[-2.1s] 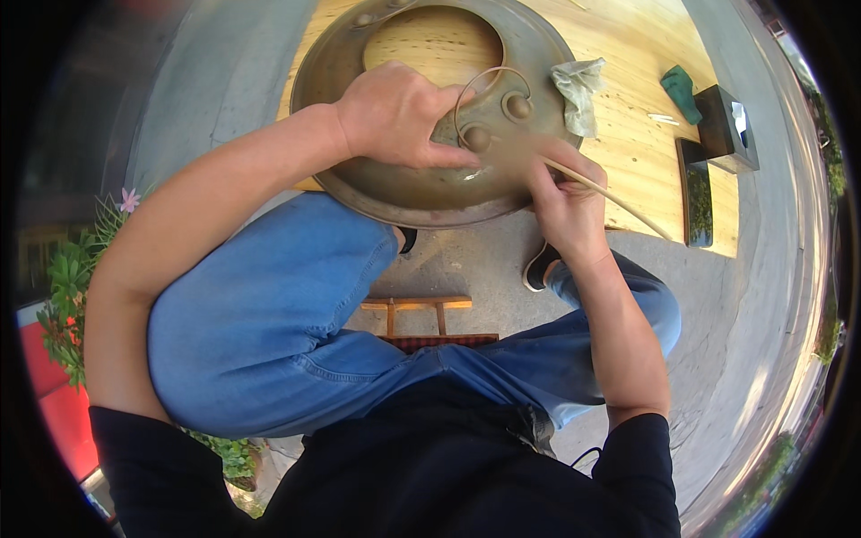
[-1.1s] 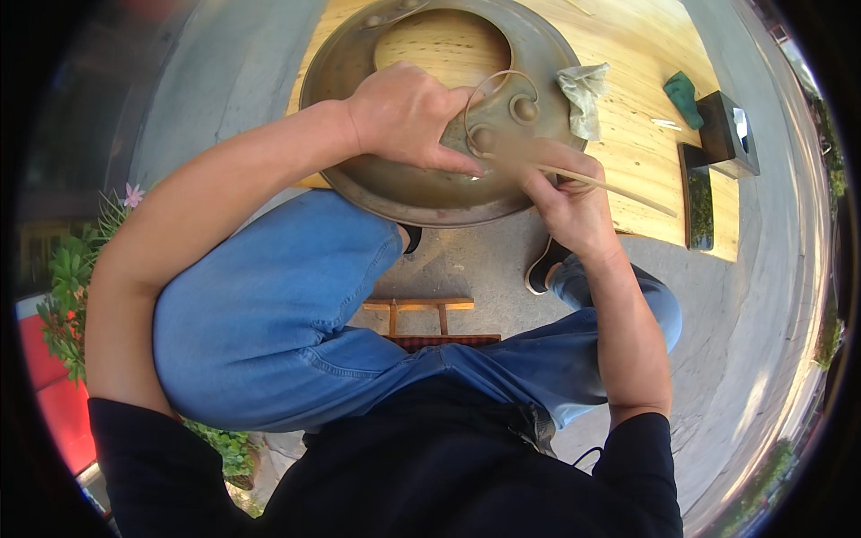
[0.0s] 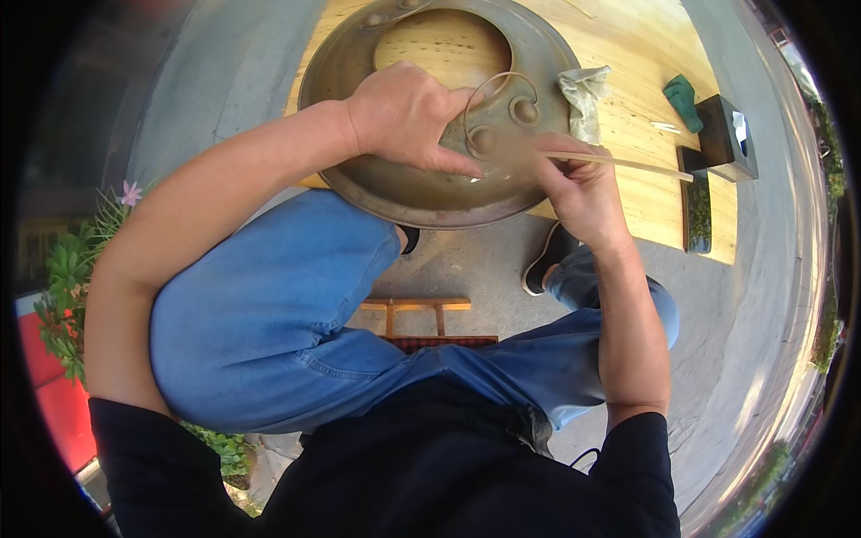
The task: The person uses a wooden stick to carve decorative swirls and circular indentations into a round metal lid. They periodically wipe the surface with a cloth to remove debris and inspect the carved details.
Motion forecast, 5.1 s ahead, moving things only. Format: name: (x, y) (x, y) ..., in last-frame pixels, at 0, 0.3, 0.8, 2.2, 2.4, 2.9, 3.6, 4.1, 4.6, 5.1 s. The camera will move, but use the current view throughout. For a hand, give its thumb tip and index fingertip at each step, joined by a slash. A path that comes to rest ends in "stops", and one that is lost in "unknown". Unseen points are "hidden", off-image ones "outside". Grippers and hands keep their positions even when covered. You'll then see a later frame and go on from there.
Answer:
long thin wooden stick: (605, 160) (617, 155) (655, 125) (631, 124) (605, 153) (594, 174) (612, 169) (612, 164) (614, 152) (616, 120)
left hand: (466, 172)/(473, 99) (459, 134)/(490, 93) (471, 161)/(535, 120) (475, 173)/(483, 90) (475, 175)/(486, 91) (473, 176)/(486, 92) (471, 175)/(487, 90) (477, 174)/(487, 94) (490, 151)/(481, 95) (491, 103)/(478, 96)
right hand: (519, 156)/(511, 150) (532, 146)/(522, 148) (585, 84)/(570, 81) (566, 98)/(556, 91) (554, 110)/(552, 95) (553, 128)/(553, 116) (555, 114)/(552, 98) (557, 111)/(553, 96) (574, 89)/(571, 82) (581, 85)/(572, 79)

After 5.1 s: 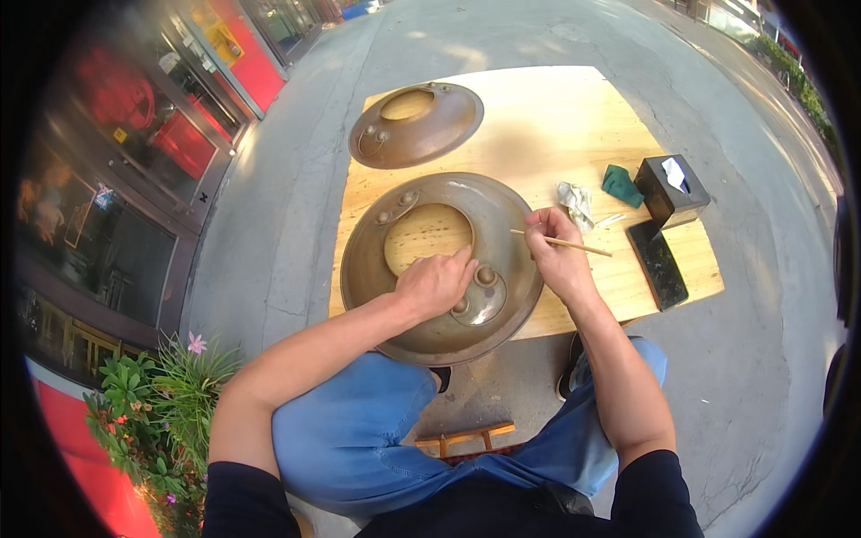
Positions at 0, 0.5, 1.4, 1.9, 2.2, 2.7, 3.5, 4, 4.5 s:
round metal lid with center hole and wire handles: (441, 264) (456, 259) (456, 271) stops
long thin wooden stick: (562, 242) (572, 202) (582, 218) (572, 234) (567, 229) (568, 225) (555, 223) stops
left hand: (472, 266)/(465, 262) (450, 286)/(449, 256) (474, 280)/(470, 279) (475, 281)/(463, 289) stops
right hand: (527, 229)/(522, 226) (534, 223)/(535, 229) (528, 242)/(527, 243) (517, 263)/(518, 263) (518, 259)/(520, 260) (516, 259)/(520, 262) (509, 258)/(516, 266) (510, 252)/(519, 271) (510, 252)/(521, 274)

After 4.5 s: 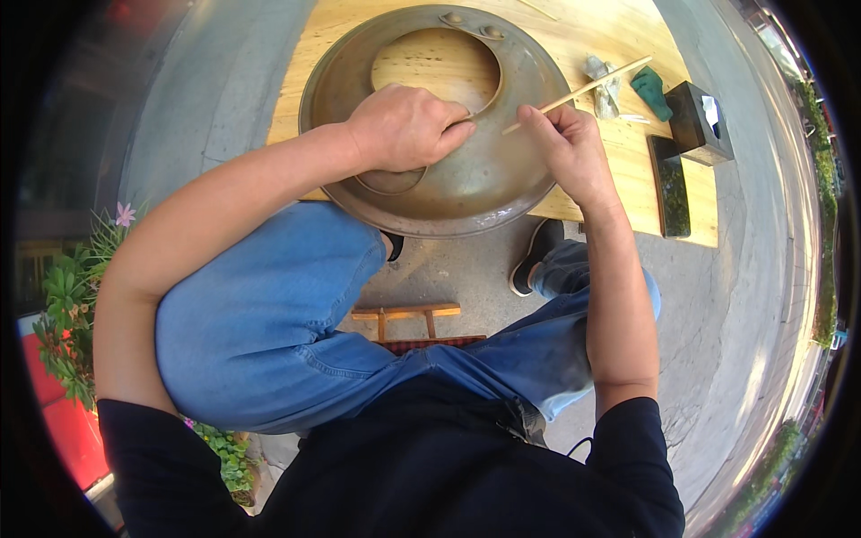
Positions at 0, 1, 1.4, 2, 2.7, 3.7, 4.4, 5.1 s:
long thin wooden stick: (579, 91) (612, 71) (527, 65) (580, 16) (542, 49) (537, 40) (534, 43) (517, 57)
left hand: (468, 130)/(447, 132) (459, 134)/(444, 133) (456, 135)/(437, 132) (455, 132)/(437, 129) (455, 132)/(436, 130) (457, 134)/(437, 132) (448, 132)/(431, 130) (445, 130)/(430, 128)
right hand: (519, 104)/(524, 136) (556, 91)/(560, 110) (541, 98)/(540, 87) (551, 108)/(577, 74) (523, 110)/(515, 102) (514, 102)/(504, 95) (507, 104)/(493, 100) (504, 105)/(491, 93)

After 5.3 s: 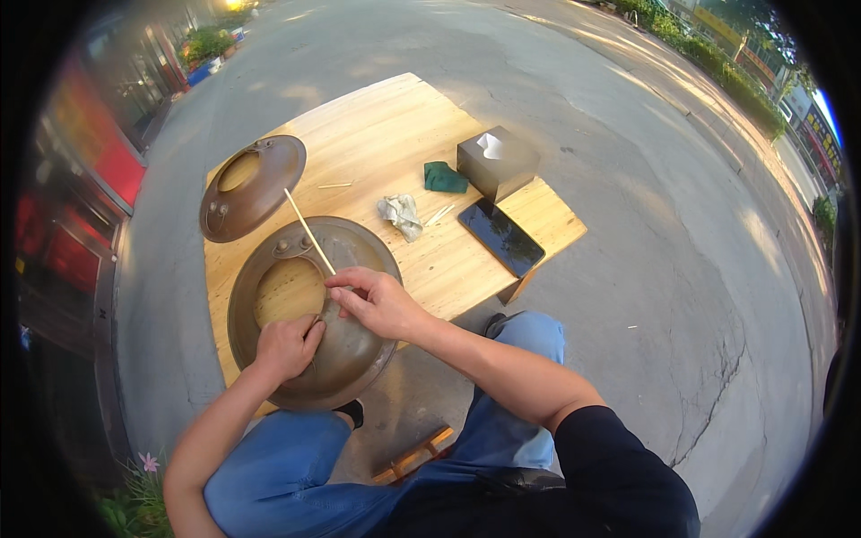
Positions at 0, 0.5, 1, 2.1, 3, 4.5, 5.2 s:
long thin wooden stick: (311, 234) (334, 255) (328, 249) (342, 253) (342, 256) (336, 252) (308, 285)
left hand: (321, 325)/(315, 327) (316, 325)/(311, 328) (318, 326)/(314, 328) (321, 327)/(316, 329) (323, 327)/(315, 330) (323, 326)/(318, 328) (320, 328)/(314, 281)
right hand: (331, 291)/(324, 284) (333, 290)/(331, 302) (335, 293)/(336, 305) (339, 296)/(336, 304) (349, 291)/(363, 307) (336, 300)/(332, 305) (329, 332)/(333, 345)

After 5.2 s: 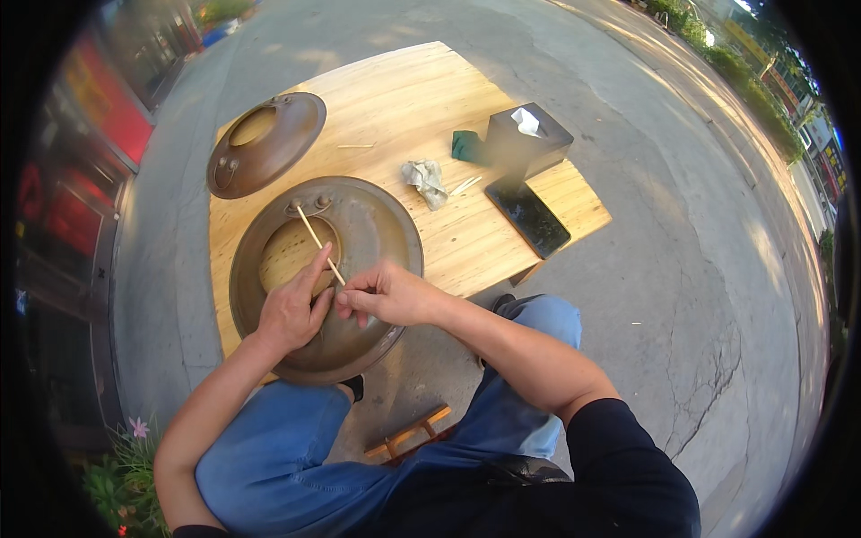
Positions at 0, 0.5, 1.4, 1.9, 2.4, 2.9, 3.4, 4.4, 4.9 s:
long thin wooden stick: (320, 246) (307, 246) (355, 209) (366, 237) (360, 240) (366, 233) (369, 229) (366, 218) (356, 213)
left hand: (329, 294)/(327, 242) (331, 299)/(336, 252) (329, 293)/(331, 273) stops
right hand: (339, 299)/(342, 312) (338, 308)/(329, 310) (364, 238)/(368, 247) (366, 243)/(358, 242) (357, 252)/(346, 253) (357, 256)/(347, 253) (357, 261)/(347, 257) stops

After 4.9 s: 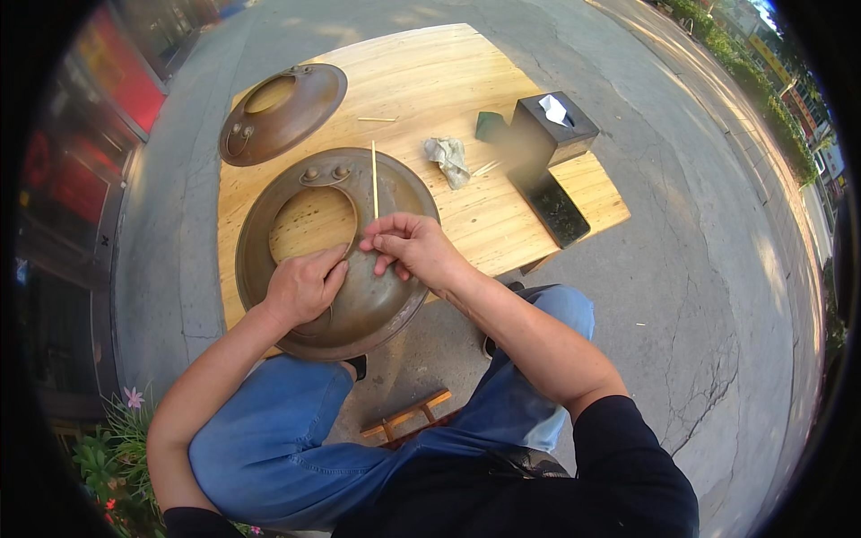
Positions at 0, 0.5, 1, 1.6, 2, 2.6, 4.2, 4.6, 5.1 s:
long thin wooden stick: (375, 186) (388, 189) (393, 176) (386, 196) (365, 209) (364, 225) (433, 183) (414, 189) (464, 179)
left hand: (344, 266)/(346, 248) (344, 265)/(346, 249) (344, 266)/(347, 249) (345, 266)/(347, 249) (344, 266)/(345, 218) (352, 271)/(372, 239) (372, 252)/(370, 220) (360, 266)/(356, 241) (354, 274)/(350, 249)
right hand: (375, 238)/(366, 235) (375, 231)/(365, 236) (373, 234)/(362, 241) (374, 233)/(362, 240) (366, 249)/(360, 266) (365, 279)/(366, 295) (402, 204)/(404, 202) (397, 214)/(396, 210) (414, 194)/(409, 188)

